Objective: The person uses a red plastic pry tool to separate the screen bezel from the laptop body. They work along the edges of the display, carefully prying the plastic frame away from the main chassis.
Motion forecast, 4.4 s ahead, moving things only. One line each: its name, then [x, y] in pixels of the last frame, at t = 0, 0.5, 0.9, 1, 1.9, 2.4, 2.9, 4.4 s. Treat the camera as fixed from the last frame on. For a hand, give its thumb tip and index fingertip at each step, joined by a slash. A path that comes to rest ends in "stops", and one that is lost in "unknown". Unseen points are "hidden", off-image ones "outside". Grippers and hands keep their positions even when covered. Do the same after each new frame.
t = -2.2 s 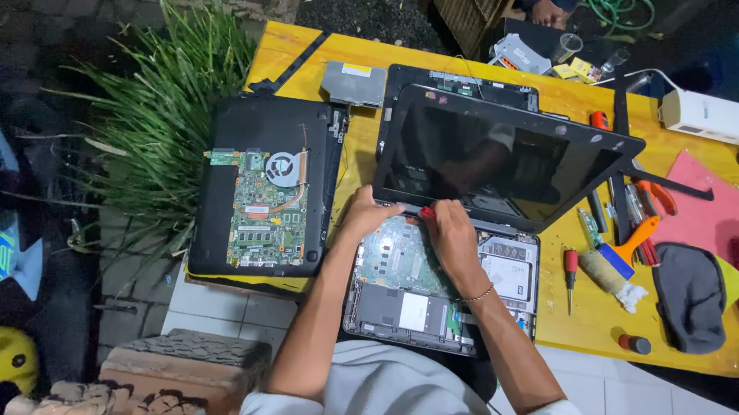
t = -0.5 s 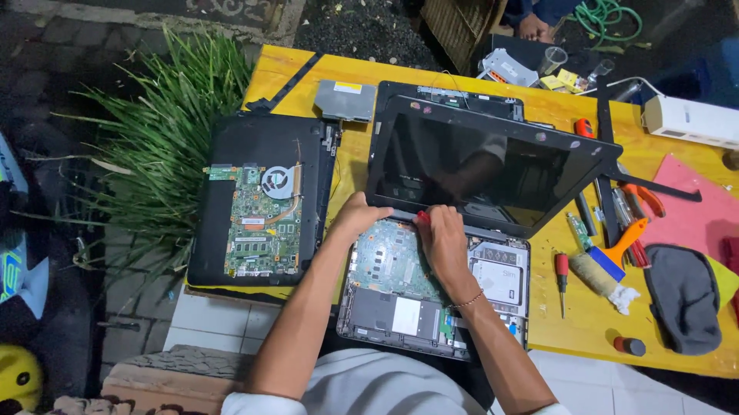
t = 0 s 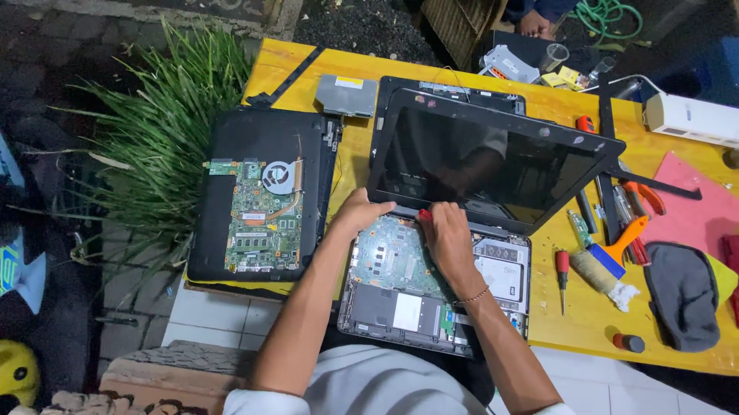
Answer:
right hand: [416, 219]/[425, 220] [419, 218]/[428, 221] [419, 219]/[426, 221] [418, 219]/[427, 221] [416, 217]/[429, 223] [414, 221]/[429, 222] [420, 217]/[429, 219] [421, 207]/[414, 208]

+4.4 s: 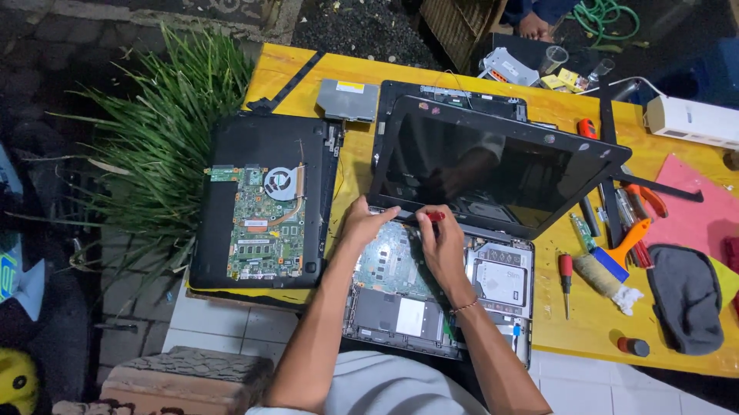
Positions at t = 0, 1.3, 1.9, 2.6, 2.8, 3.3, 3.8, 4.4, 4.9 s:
small red pry tool: [433, 216] [429, 202] [416, 199] [453, 224] [454, 220] [453, 211] [499, 236] [485, 217] [477, 244]
left hand: [403, 210]/[370, 198] [397, 218]/[381, 210] [400, 219]/[383, 208] [399, 220]/[379, 209] [396, 221]/[377, 210] [400, 220]/[380, 207] [399, 220]/[375, 207] stops
right hand: [424, 214]/[417, 215] [413, 197]/[412, 208] [406, 199]/[407, 208] [438, 219]/[435, 221] [439, 217]/[434, 218] [440, 209]/[436, 213] [485, 228]/[476, 229] [474, 215]/[471, 222] [463, 237]/[464, 233]

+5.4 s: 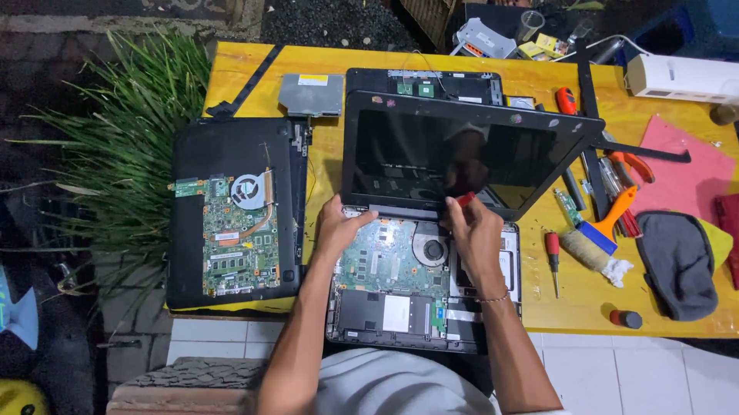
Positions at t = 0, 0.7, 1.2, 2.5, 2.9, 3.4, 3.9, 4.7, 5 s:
small red pry tool: [464, 199] [431, 232] [422, 236] [537, 232] [534, 234] [523, 239] [524, 232] stops
right hand: [451, 201]/[448, 208] [438, 237]/[434, 222] [427, 242]/[423, 218] [521, 224]/[509, 224] [519, 226]/[509, 224] [511, 230]/[503, 227] [510, 226]/[502, 225] stops

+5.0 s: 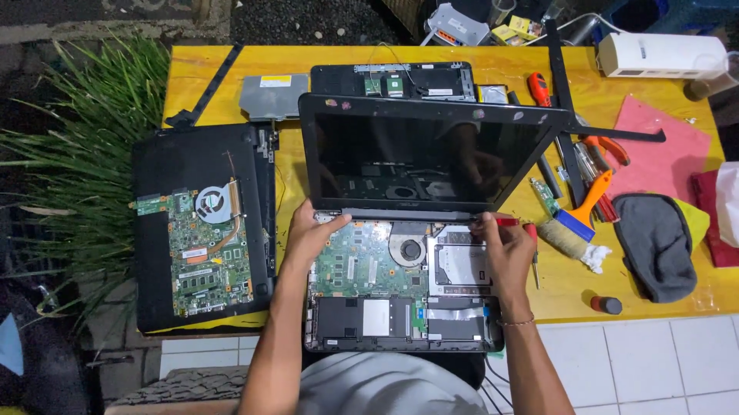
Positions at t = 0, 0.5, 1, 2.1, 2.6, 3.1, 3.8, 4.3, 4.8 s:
small red pry tool: [505, 222] [494, 214] [490, 214] [499, 220] [483, 219] [457, 218] [452, 216] [444, 223] [441, 225]
left hand: [347, 220]/[324, 200] [333, 226]/[316, 205] [341, 224]/[325, 210] [354, 223]/[333, 213] [358, 224]/[337, 212] [350, 222]/[335, 206] [346, 213]/[323, 200] [348, 215]/[315, 194] [343, 213]/[304, 197]
right hand: [488, 216]/[481, 217] [482, 214]/[476, 219] [476, 214]/[473, 226] [488, 213]/[480, 214] [482, 226]/[474, 220] [459, 226]/[455, 215] [460, 223]/[454, 216] [450, 231]/[442, 219] [445, 233]/[439, 216]

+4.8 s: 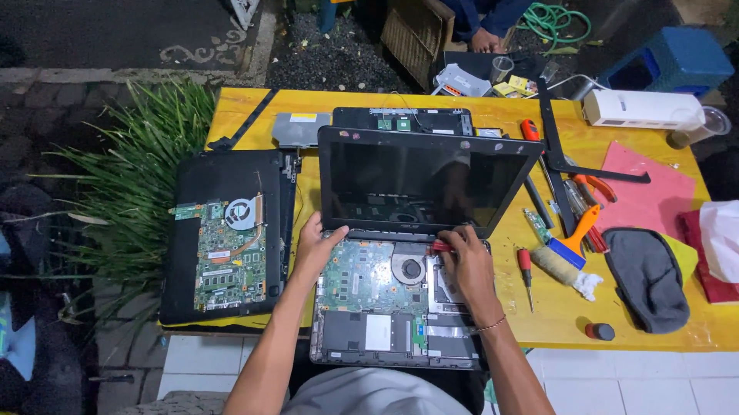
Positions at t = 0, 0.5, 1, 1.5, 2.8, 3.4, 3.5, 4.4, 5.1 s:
small red pry tool: [440, 246] [466, 246] [470, 244] [470, 238] [460, 240] [463, 239] [463, 239] [509, 241] [511, 249]
left hand: [351, 226]/[318, 213] [356, 240]/[324, 214] [360, 231]/[323, 212] [348, 236]/[319, 215] [338, 235]/[323, 218] [350, 243]/[351, 238] [352, 242]/[355, 240] [354, 238]/[350, 239] [354, 252]/[347, 238]
right hand: [443, 253]/[438, 237] [462, 248]/[469, 237] [464, 247]/[470, 238] [458, 243]/[469, 237] [451, 243]/[458, 236] [449, 242]/[464, 238] [450, 242]/[464, 237] [500, 237]/[495, 234] [503, 244]/[499, 241]

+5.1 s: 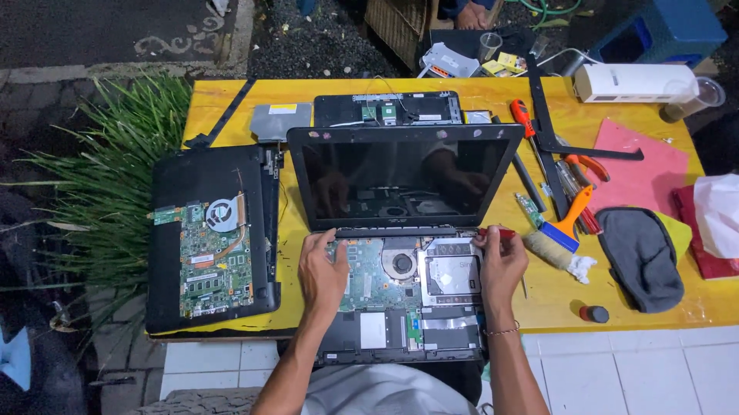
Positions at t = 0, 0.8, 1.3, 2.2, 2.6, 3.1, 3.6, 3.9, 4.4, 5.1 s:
small red pry tool: [503, 234] [502, 234] [472, 232] [454, 237] [451, 234] [449, 243] stops
left hand: [342, 246]/[335, 232] [338, 244]/[334, 234] [341, 248]/[336, 234] [338, 248]/[338, 231] [343, 258]/[340, 233] [362, 193]/[361, 164] [381, 154]/[383, 116] [382, 150]/[383, 111] stops
right hand: [494, 229]/[490, 226] [494, 227]/[489, 229] [465, 233]/[461, 231] [451, 244]/[455, 228] [457, 239]/[453, 229] [448, 247]/[451, 229] stops

